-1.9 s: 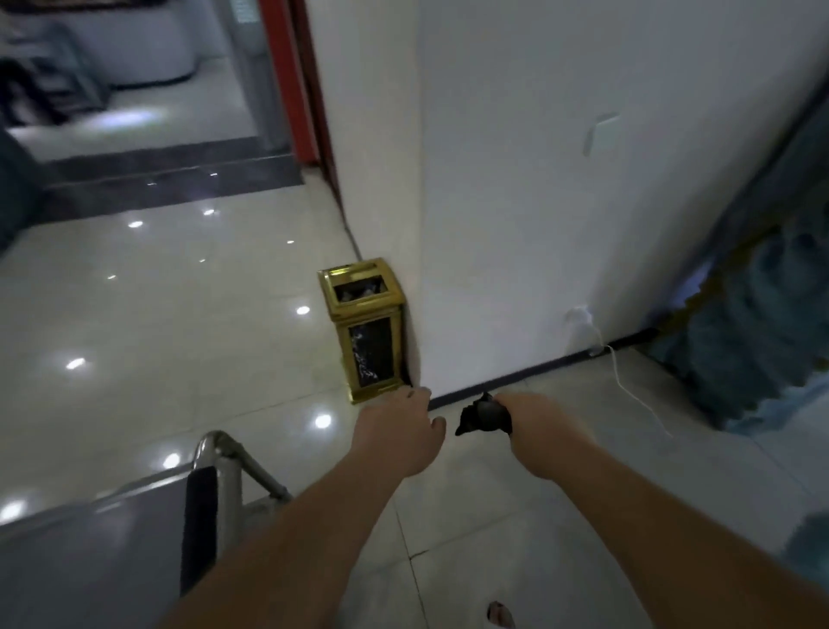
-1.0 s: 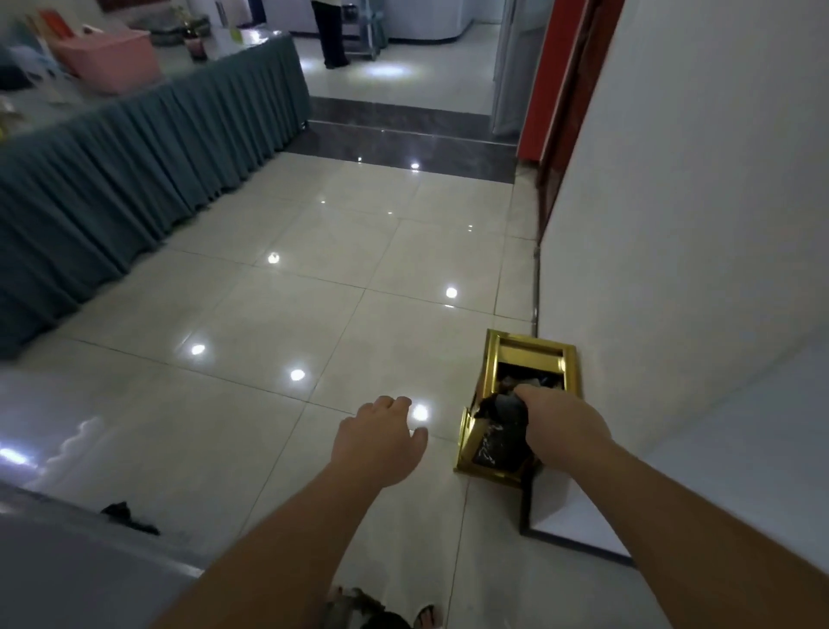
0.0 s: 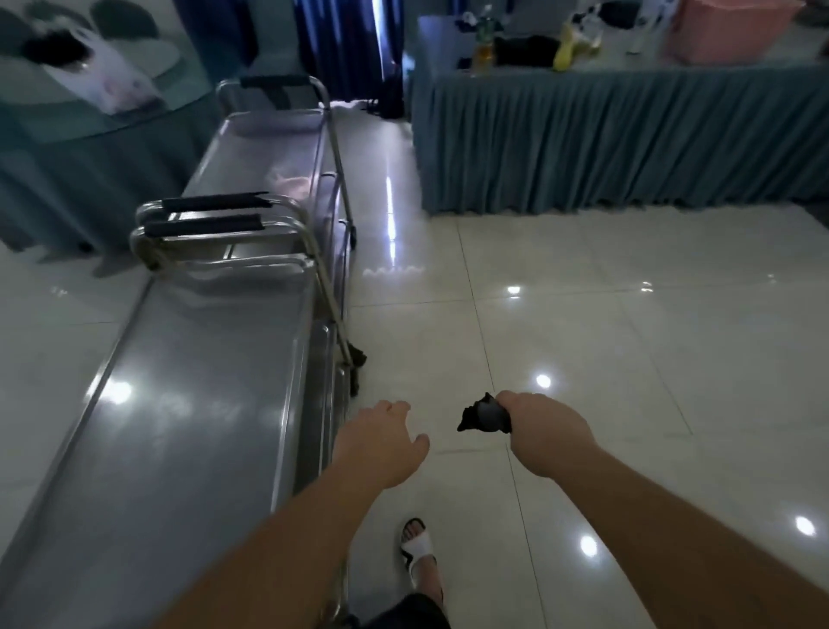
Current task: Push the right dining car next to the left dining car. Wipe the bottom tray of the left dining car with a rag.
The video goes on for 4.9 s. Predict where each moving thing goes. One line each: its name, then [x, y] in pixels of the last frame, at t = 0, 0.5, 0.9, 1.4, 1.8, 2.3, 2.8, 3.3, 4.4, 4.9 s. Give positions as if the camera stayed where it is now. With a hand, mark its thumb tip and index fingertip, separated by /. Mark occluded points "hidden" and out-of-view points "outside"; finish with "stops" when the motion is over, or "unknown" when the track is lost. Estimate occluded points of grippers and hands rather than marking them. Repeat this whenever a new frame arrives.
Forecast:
dark folded rag: [486, 416] [397, 314] [326, 318] [351, 413] [369, 482] [365, 474] [347, 486] [323, 529] [324, 578] [307, 609]
left hand: [426, 429]/[406, 398] [352, 333]/[334, 324] [303, 360]/[280, 366] [373, 470]/[349, 496] [397, 534]/[376, 555] [392, 515]/[375, 533] [359, 517]/[346, 532] [359, 561]/[340, 573] [325, 626]/[335, 626] [330, 628]/[339, 627]
right hand: [528, 432]/[503, 414] [427, 309]/[407, 308] [351, 301]/[336, 309] [365, 387]/[347, 403] [383, 457]/[366, 474] [374, 454]/[365, 467] [352, 473]/[347, 486] [326, 521]/[317, 528] [341, 576]/[315, 583] [322, 611]/[296, 624]

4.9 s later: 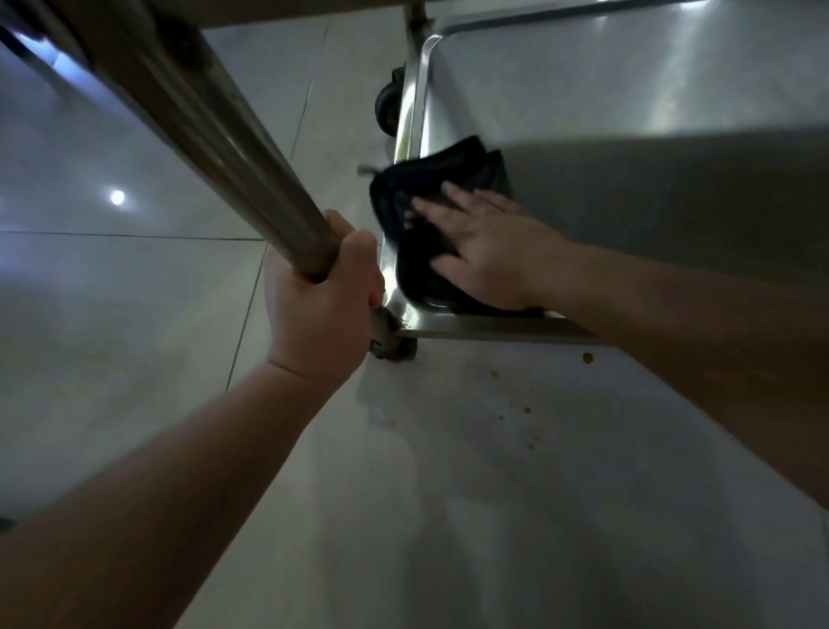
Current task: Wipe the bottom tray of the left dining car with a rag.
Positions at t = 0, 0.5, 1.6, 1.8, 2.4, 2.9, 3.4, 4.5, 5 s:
dark folded rag: [440, 218] [480, 96] [441, 165] [435, 217] [522, 288] [644, 283] outside outside outside
left hand: [363, 246]/[357, 274] [366, 255]/[359, 278] [363, 265]/[358, 295] [364, 262]/[356, 292] [354, 258]/[363, 273] [533, 398]/[509, 382] [803, 423]/[759, 335] outside outside
right hand: [430, 256]/[415, 197] [432, 108]/[451, 78] [386, 201]/[417, 151] [390, 278]/[403, 212] [544, 355]/[498, 303] [656, 356]/[621, 297] outside outside outside

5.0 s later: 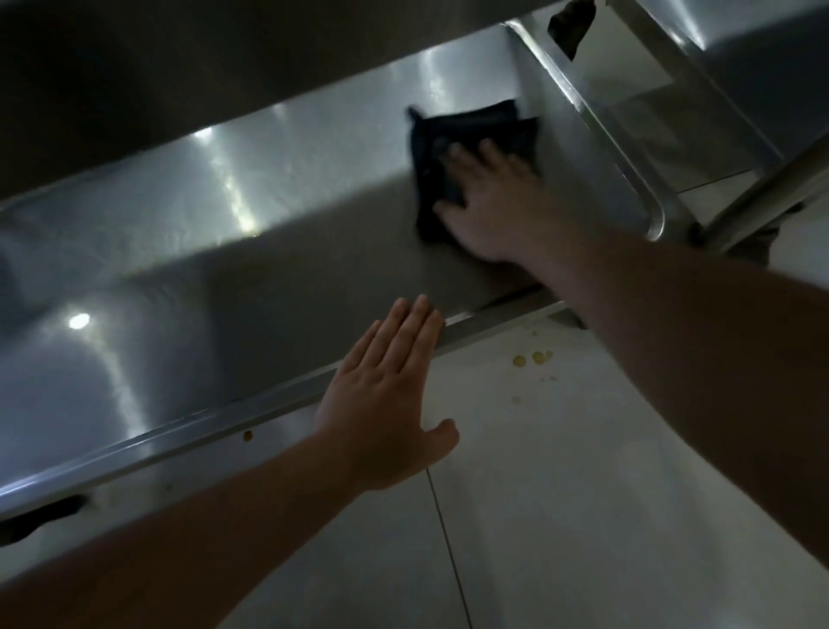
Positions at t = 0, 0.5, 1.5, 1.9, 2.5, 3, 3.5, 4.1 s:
dark folded rag: [470, 165] [563, 118] [303, 234] [461, 178] [252, 302] [184, 225] [282, 209] [37, 336]
left hand: [458, 416]/[432, 306] [455, 421]/[436, 304] [433, 422]/[430, 316] [99, 435]/[71, 370] [75, 458]/[51, 403] [76, 454]/[44, 404] [67, 460]/[41, 408] [83, 458]/[62, 411]
right hand: [436, 203]/[446, 153] [528, 139]/[550, 99] [286, 282]/[277, 231] [427, 213]/[455, 170] [271, 346]/[258, 285] [140, 273]/[168, 224] [260, 248]/[294, 193] [42, 383]/[32, 333]

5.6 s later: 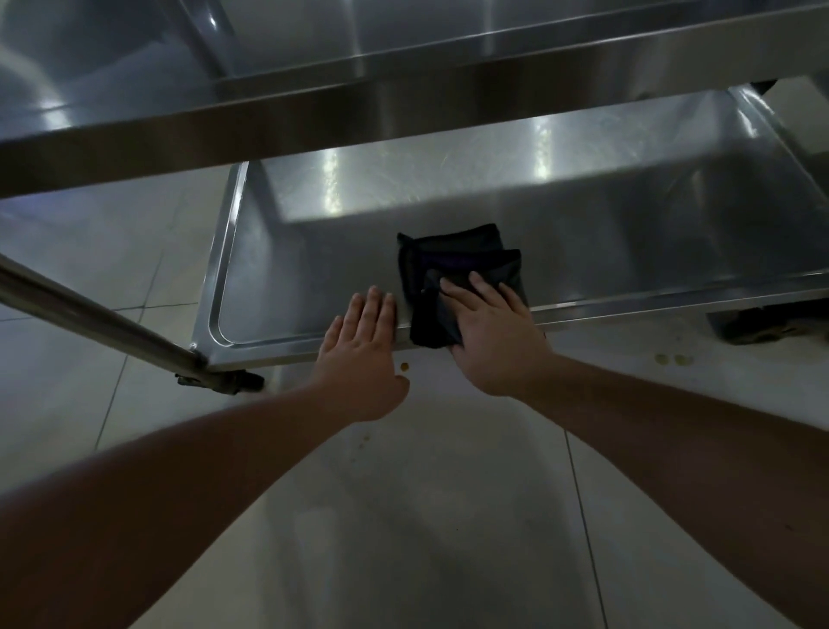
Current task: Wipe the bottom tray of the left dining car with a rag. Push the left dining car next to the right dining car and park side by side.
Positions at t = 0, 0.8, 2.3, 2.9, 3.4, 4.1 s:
dark folded rag: [459, 279] outside hidden hidden hidden hidden
left hand: [403, 371]/[385, 291] outside/[392, 547] unknown
right hand: [447, 337]/[436, 284] outside unknown

